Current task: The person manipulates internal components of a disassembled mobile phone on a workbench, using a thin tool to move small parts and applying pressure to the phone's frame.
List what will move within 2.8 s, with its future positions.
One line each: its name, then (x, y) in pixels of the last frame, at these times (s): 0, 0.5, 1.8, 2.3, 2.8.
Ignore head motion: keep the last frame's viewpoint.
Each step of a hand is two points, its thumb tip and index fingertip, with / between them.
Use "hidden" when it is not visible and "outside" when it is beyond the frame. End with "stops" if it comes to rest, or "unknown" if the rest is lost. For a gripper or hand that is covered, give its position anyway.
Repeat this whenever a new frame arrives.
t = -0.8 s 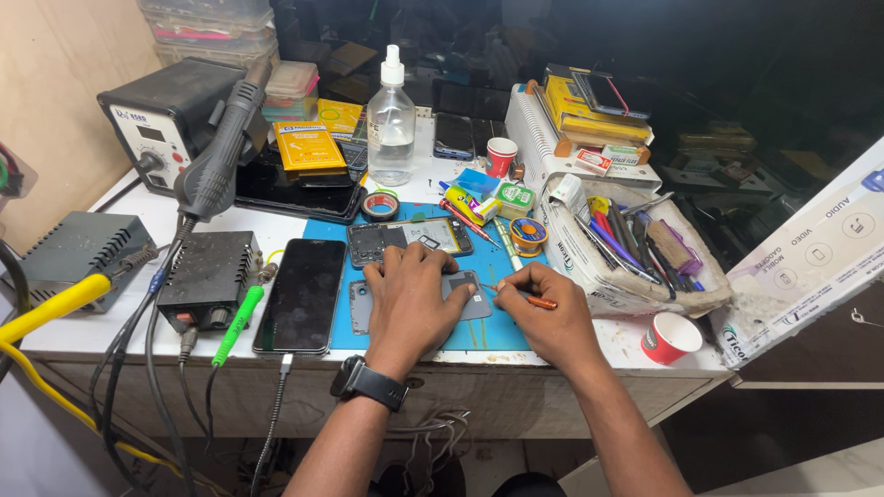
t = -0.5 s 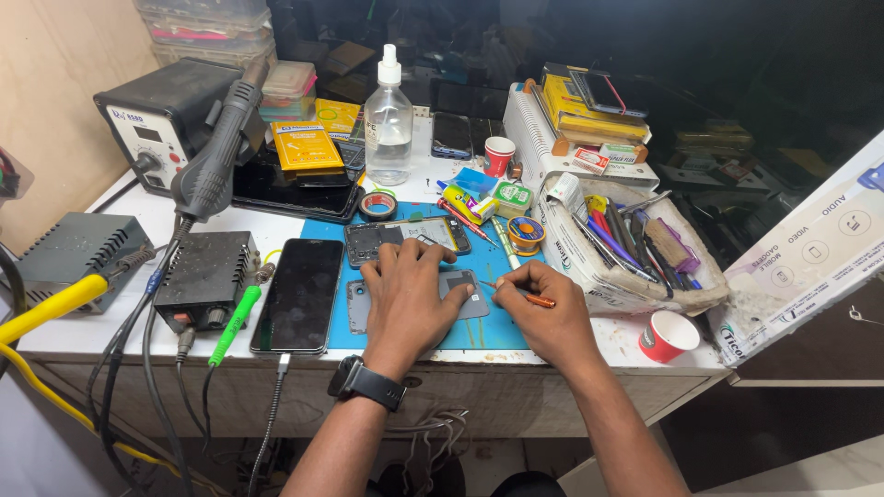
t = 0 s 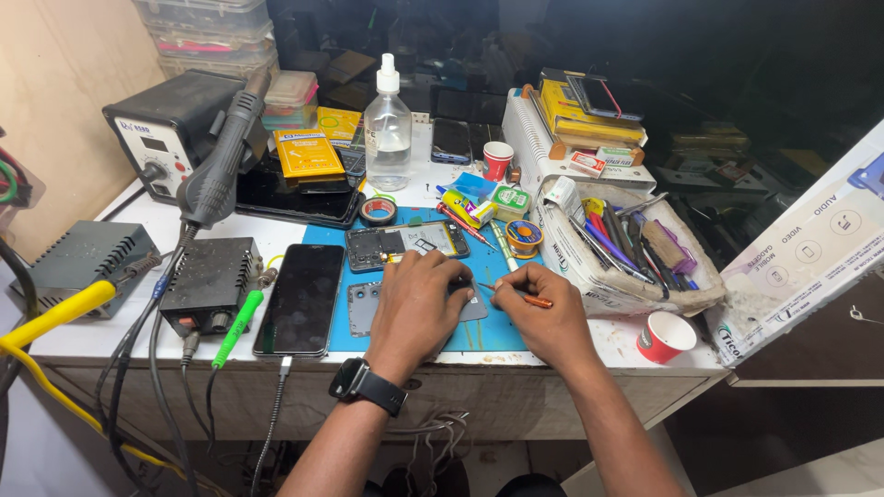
grey phone back frame panel: (417, 304) (420, 303) (429, 307) (445, 314) (446, 306)
thin orange precision screwdriver: (525, 298) (537, 297) (573, 289) (559, 293) (552, 298)
left hand: (471, 295)/(466, 279) (477, 291)/(483, 269) (431, 285)/(424, 269) (465, 298)/(473, 295) (503, 347)/(455, 296)
right hand: (499, 286)/(500, 290) (513, 283)/(512, 288) (552, 269)/(552, 260) (542, 272)/(525, 251) (528, 281)/(524, 273)

